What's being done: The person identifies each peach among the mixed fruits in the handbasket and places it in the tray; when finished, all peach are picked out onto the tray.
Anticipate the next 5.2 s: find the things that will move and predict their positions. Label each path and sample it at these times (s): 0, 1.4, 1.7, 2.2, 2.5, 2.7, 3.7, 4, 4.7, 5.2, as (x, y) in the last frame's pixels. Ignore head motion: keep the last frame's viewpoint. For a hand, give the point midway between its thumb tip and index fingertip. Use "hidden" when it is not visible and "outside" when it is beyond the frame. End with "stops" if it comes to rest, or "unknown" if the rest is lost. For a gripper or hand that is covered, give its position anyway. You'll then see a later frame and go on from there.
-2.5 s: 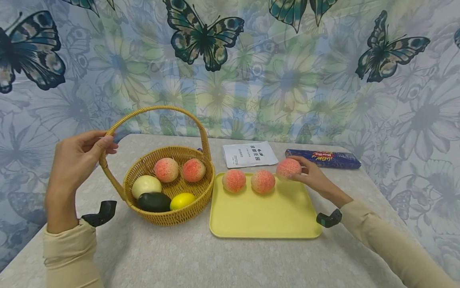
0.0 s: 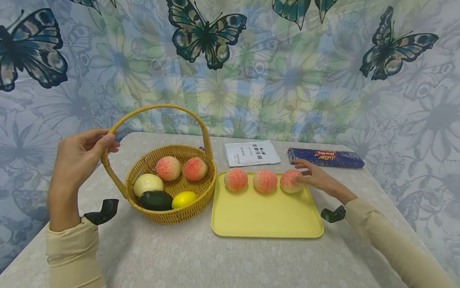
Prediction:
right hand: (287, 169) (231, 155) (220, 157) (199, 160) (191, 159) (187, 158) (174, 156) (173, 153) (174, 158) (180, 167)

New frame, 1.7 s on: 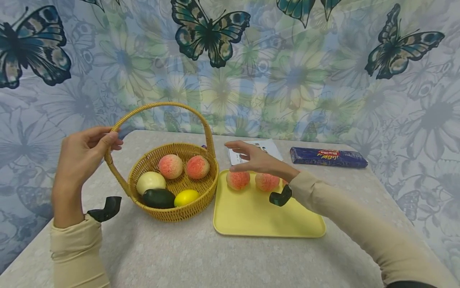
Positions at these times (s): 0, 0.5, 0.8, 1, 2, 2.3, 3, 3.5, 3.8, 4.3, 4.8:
pink peach: (197, 167) (197, 167) (197, 167) (197, 167) (197, 167) (197, 167) (197, 167) (197, 167) (196, 169) (197, 174) (196, 176)
right hand: (222, 156) (202, 159) (193, 158) (190, 157) (176, 154) (176, 152) (176, 156) (183, 166) (185, 169) (186, 172) (187, 175)

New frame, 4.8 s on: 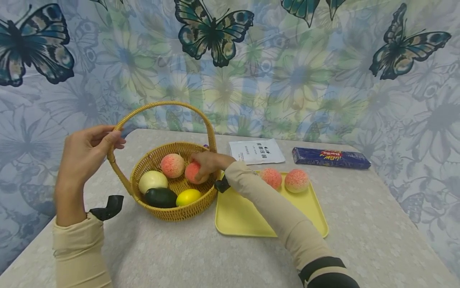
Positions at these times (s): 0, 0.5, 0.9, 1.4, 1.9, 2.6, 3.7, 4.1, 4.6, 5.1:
pink peach: (195, 172) (193, 173) (196, 173) (197, 173) (199, 173) (202, 174) (220, 177) (229, 184) (234, 196) (237, 204)
right hand: (187, 171) (184, 171) (188, 172) (188, 173) (190, 170) (194, 170) (214, 174) (224, 182) (229, 195) (232, 202)

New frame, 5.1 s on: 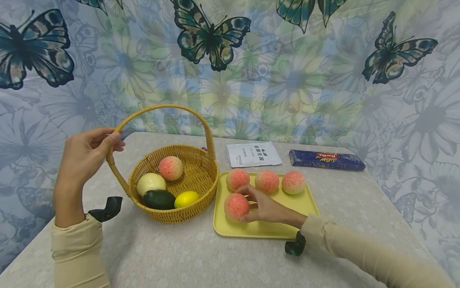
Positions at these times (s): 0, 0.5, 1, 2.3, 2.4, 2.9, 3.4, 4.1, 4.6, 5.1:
right hand: (232, 205) (233, 203) (233, 203) (211, 180) (206, 179) (187, 169) (179, 159) (171, 150) (166, 152) (165, 153)

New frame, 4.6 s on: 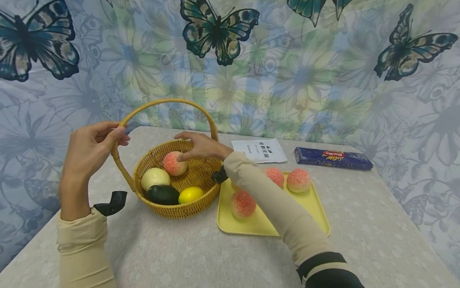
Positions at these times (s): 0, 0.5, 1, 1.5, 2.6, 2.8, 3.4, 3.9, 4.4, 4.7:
pink peach: (175, 163) (175, 163) (175, 163) (175, 163) (179, 165) (181, 165) (182, 166) (184, 168) (181, 166) (181, 164)
right hand: (170, 148) (170, 149) (166, 151) (165, 157) (174, 161) (175, 160) (177, 162) (177, 165) (175, 164) (175, 160)

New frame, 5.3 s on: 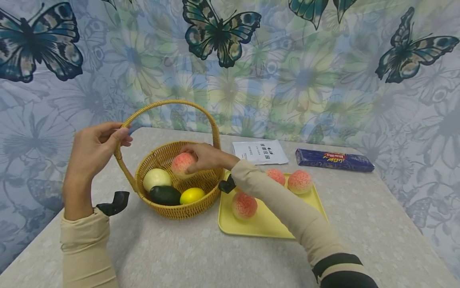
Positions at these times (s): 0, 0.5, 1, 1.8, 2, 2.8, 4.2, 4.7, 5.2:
pink peach: (184, 166) (189, 167) (198, 166) (201, 168) (202, 168) (211, 167) (233, 175) (245, 177) (257, 178)
right hand: (178, 163) (183, 163) (191, 162) (194, 165) (195, 165) (205, 164) (227, 172) (240, 173) (252, 175)

